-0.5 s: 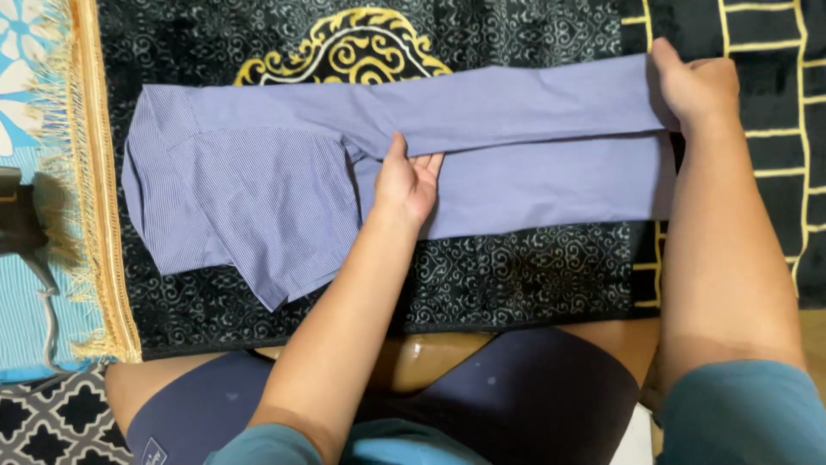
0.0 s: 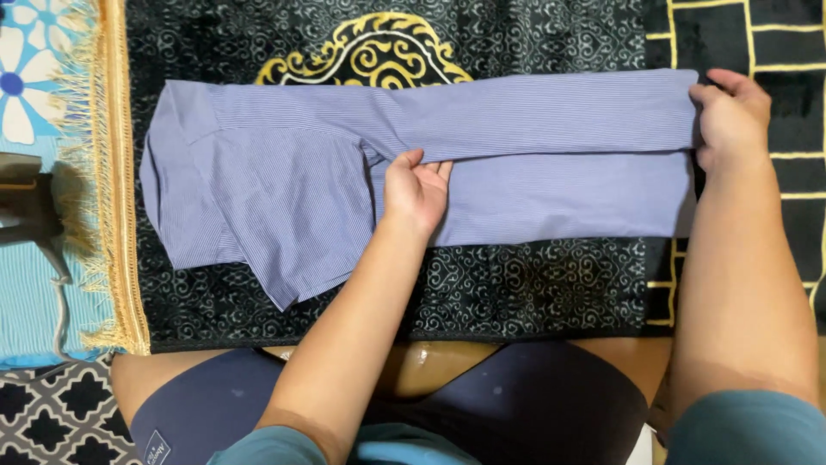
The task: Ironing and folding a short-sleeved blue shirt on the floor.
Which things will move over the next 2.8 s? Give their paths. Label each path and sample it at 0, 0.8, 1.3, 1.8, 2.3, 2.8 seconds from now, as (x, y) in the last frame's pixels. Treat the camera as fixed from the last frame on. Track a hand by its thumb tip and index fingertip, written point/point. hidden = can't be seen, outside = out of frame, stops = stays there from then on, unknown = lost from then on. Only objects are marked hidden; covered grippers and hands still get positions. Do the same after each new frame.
blue striped short-sleeved shirt: (394, 171) (388, 196) (285, 240) (129, 291) stops
gray clothes iron: (23, 200) (23, 200) (23, 200) (23, 200) (94, 177) (36, 201)
left hand: (417, 149)/(431, 135) (195, 262)/(148, 258) (158, 223)/(138, 236) (66, 264)/outside (43, 226)/(26, 231) outside
right hand: (690, 85)/(708, 62) (619, 96)/(645, 60) (195, 332)/(201, 268) (233, 335)/(212, 283) (293, 327)/(288, 314) (192, 352)/(178, 325)

